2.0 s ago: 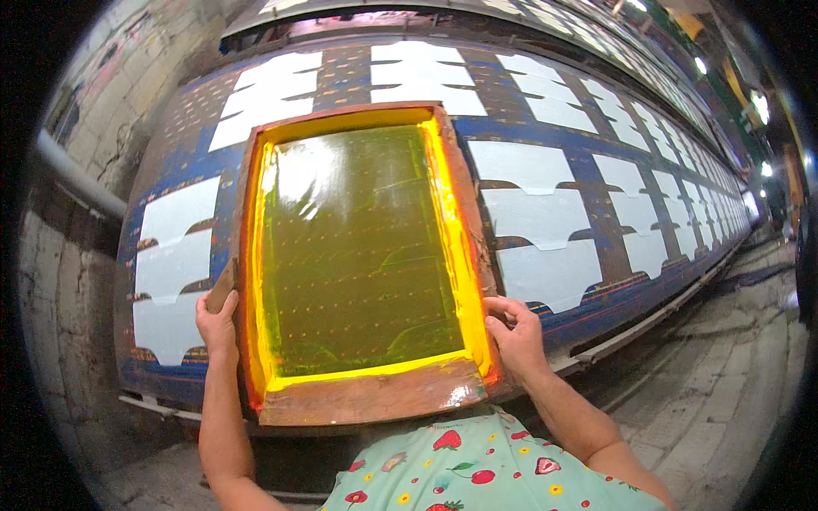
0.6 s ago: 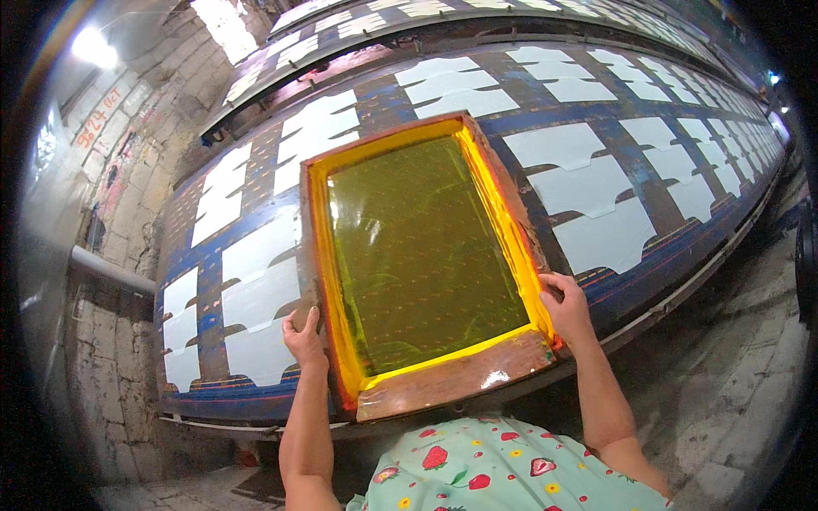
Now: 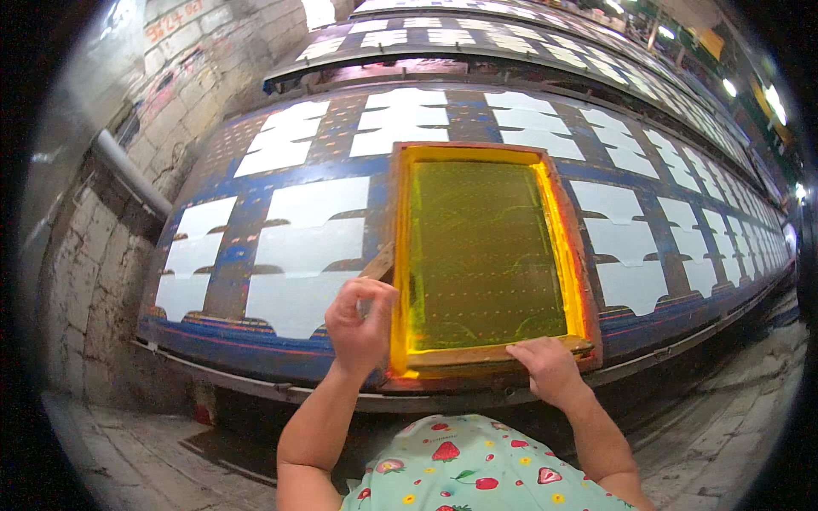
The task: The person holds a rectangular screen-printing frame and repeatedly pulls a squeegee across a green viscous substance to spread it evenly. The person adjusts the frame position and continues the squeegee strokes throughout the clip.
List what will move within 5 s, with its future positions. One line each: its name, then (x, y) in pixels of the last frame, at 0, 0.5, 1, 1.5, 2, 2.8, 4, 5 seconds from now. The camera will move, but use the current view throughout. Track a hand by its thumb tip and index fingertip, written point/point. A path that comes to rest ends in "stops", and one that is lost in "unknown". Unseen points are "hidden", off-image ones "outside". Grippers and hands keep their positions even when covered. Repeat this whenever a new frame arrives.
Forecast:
wooden screen-printing frame with yellow-green mesh: (486, 255) (486, 255) (486, 255) (482, 257) (476, 251) (479, 269) (489, 260) (519, 249)
wooden squeegee: (498, 354) (505, 359) (496, 322) (480, 200) (477, 159) (493, 269) (489, 367) (532, 363)
left hand: (392, 293)/(388, 286) outside (327, 427)/(318, 418) (373, 241)/(370, 243) (371, 245)/(369, 250) (382, 235)/(375, 247) (390, 259)/(363, 250) (403, 246)/(385, 245)
right hand: (527, 368)/(511, 351) (527, 369)/(504, 353) (509, 329)/(492, 315) (484, 204)/(473, 199) (482, 157)/(467, 149) (503, 274)/(488, 265) (582, 319)/(588, 299) (610, 294)/(609, 285)

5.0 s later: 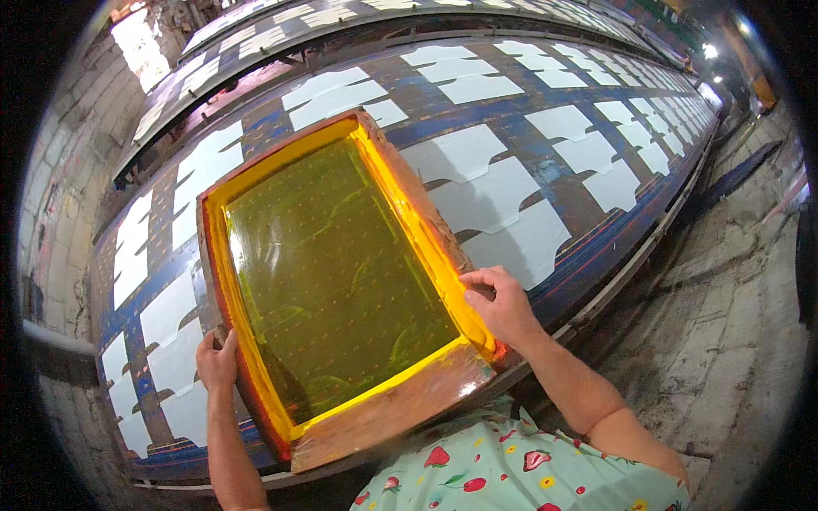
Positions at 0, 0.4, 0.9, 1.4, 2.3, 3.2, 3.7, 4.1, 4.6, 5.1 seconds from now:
wooden screen-printing frame with yellow-green mesh: (339, 281) (428, 235) (479, 216) (484, 221) (486, 218) (479, 212) (478, 212) (489, 219) stops
wooden squeegee: (396, 409) (498, 352) (550, 316) (563, 306) (548, 288) (435, 120) (432, 124) (475, 182) (549, 292) (566, 308)
left hand: (232, 333)/(222, 335) (319, 285)/(297, 288) (398, 257)/(369, 262) (409, 255)/(380, 261) (399, 245)/(393, 258) (397, 259)/(390, 265) (396, 260)/(390, 265) (395, 253)/(390, 265) (395, 243)/(388, 258) (407, 246)/(381, 262)
right hand: (468, 294)/(465, 280) (548, 247)/(545, 237) (585, 227)/(582, 219) (587, 319)/(574, 307) (560, 287)/(544, 280) (443, 118)/(426, 114) (439, 119)/(420, 115) (488, 180)/(467, 177) (561, 289)/(544, 289) (574, 326)/(562, 306)

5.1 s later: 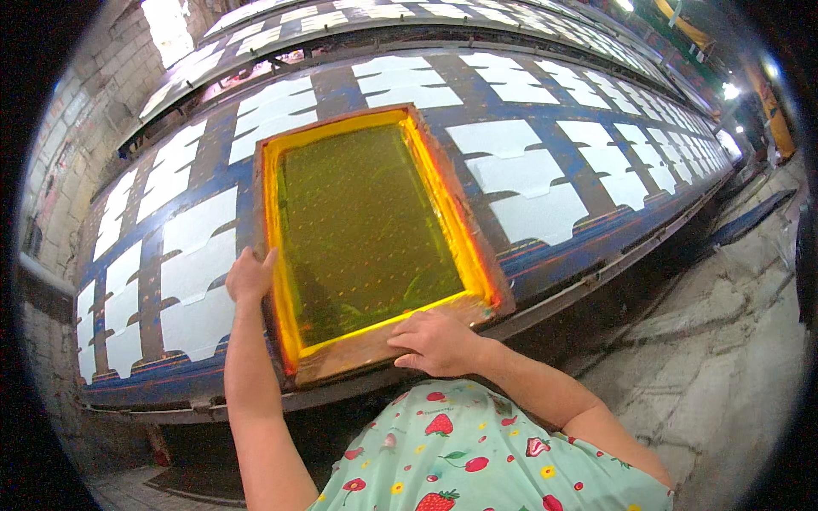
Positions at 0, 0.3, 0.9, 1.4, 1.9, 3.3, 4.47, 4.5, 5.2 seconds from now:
wooden screen-printing frame with yellow-green mesh: (368, 236) (372, 226) (366, 226) (384, 216) (491, 185) (524, 194) (522, 188) (520, 184) (510, 191)
wooden squeegee: (396, 342) (395, 341) (398, 349) (413, 339) (530, 289) (571, 251) (503, 141) (498, 135) (480, 112)
left hand: (271, 249)/(254, 260) (264, 254)/(246, 261) (266, 267)/(245, 264) (263, 253)/(244, 256) (386, 207)/(363, 214) (442, 208)/(417, 211) (449, 219)/(431, 221) (448, 219)/(430, 221) (433, 225)/(426, 232)
right hand: (400, 365)/(394, 339) (481, 266)/(480, 243) (479, 263)/(475, 250) (497, 237)/(492, 229) (572, 209)/(570, 204) (585, 251)/(567, 248) (509, 144)/(496, 139) (504, 137)/(491, 133) (487, 111)/(472, 106)

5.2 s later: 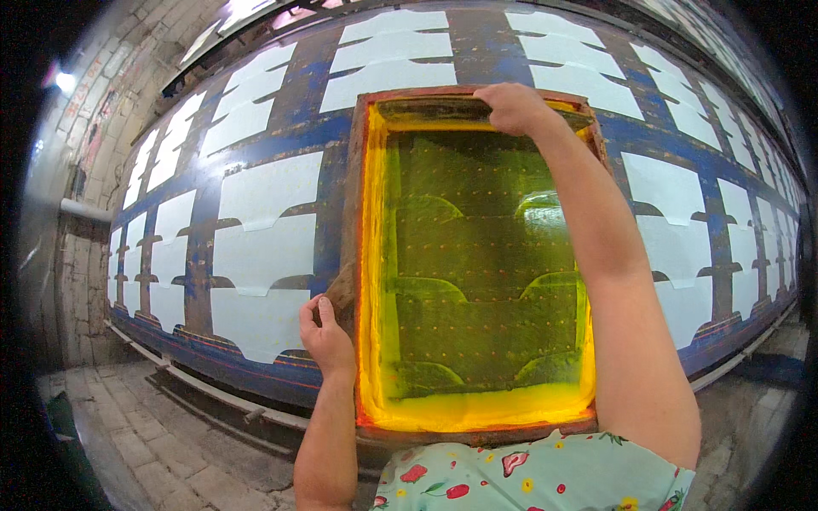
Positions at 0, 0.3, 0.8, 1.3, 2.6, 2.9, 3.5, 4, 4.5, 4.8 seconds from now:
wooden screen-printing frame with yellow-green mesh: (481, 258) (480, 267) (486, 280) (492, 265) (500, 270) (519, 272) (660, 261) (685, 261) (652, 254) (668, 263)
wooden squeegee: (486, 112) (489, 179) (492, 356) (484, 420) (486, 419) (498, 419) (640, 390) (665, 378) (683, 385) (684, 374)
left hand: (323, 298)/(324, 297) (325, 289)/(329, 288) (350, 277)/(332, 272) (352, 278)/(324, 269) (336, 290)/(319, 284) (334, 282)/(315, 274) (531, 287)/(505, 278) (588, 286)/(567, 279) (577, 278)/(561, 276) (591, 277)/(567, 272)
right hand: (494, 113)/(477, 99) (505, 184)/(485, 169) (508, 363)/(487, 346) (461, 439)/(473, 413) (610, 359)/(613, 341) (630, 360)/(634, 342) (706, 323)/(710, 312) (716, 320)/(718, 310) (703, 379)/(708, 363) (692, 385)/(690, 374)

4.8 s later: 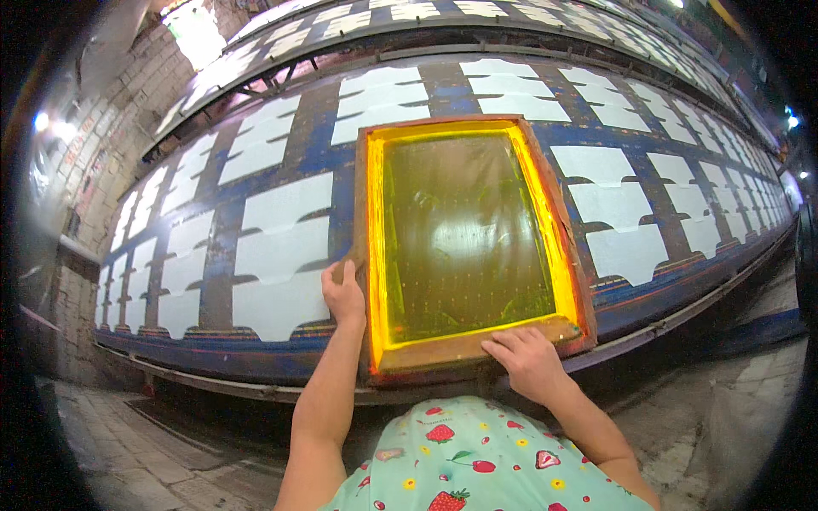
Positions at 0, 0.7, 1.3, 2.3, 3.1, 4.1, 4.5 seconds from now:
wooden squeegee: (478, 346) (482, 358) (460, 220) (452, 139) (480, 306) (475, 358) (478, 362)
left hand: (347, 262)/(338, 263) (359, 259)/(342, 257) (350, 267)/(339, 265) (342, 273)/(337, 279) (366, 263)/(342, 260) (343, 266)/(321, 266) (348, 272)/(329, 271)
right hand: (504, 360)/(489, 345) (500, 367)/(481, 350) (473, 225)/(455, 215) (462, 138)/(446, 131) (493, 310)/(475, 301) (577, 305)/(582, 283) (568, 299)/(568, 282)

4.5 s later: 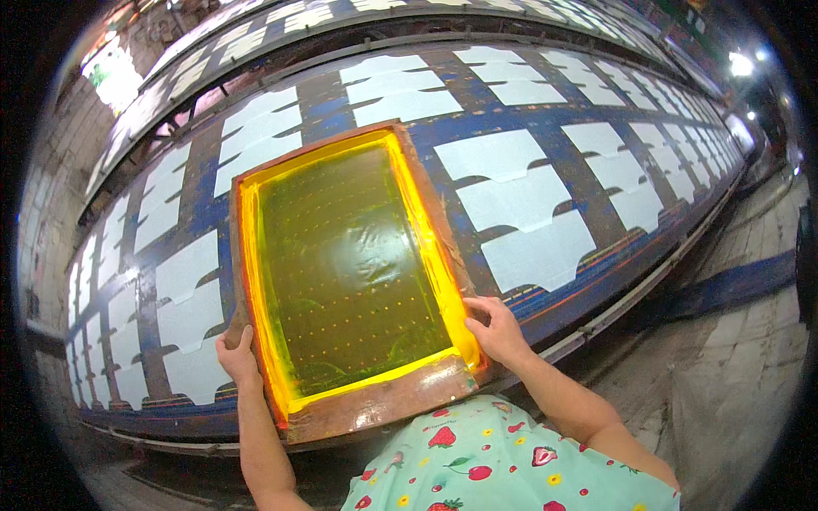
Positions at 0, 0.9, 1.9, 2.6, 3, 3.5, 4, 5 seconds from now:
wooden screen-printing frame with yellow-green mesh: (348, 273) (423, 243) (530, 214) (522, 214) (525, 215) (519, 215) (511, 213) (516, 225)
wooden squeegee: (381, 401) (460, 367) (565, 318) (572, 298) (570, 307) (510, 192) (476, 124) (530, 217)
left hand: (247, 328)/(232, 329) (290, 300)/(269, 300) (429, 261)/(403, 265) (433, 255)/(408, 263) (435, 259)/(416, 261) (426, 269)/(413, 271) (421, 277)/(410, 281) (419, 262)/(406, 268)
right hand: (468, 322)/(468, 301) (540, 273)/(538, 258) (611, 263)/(614, 239) (586, 303)/(568, 295) (584, 316)/(568, 304) (521, 196)/(505, 189) (485, 125)/(469, 118) (540, 218)/(522, 214)

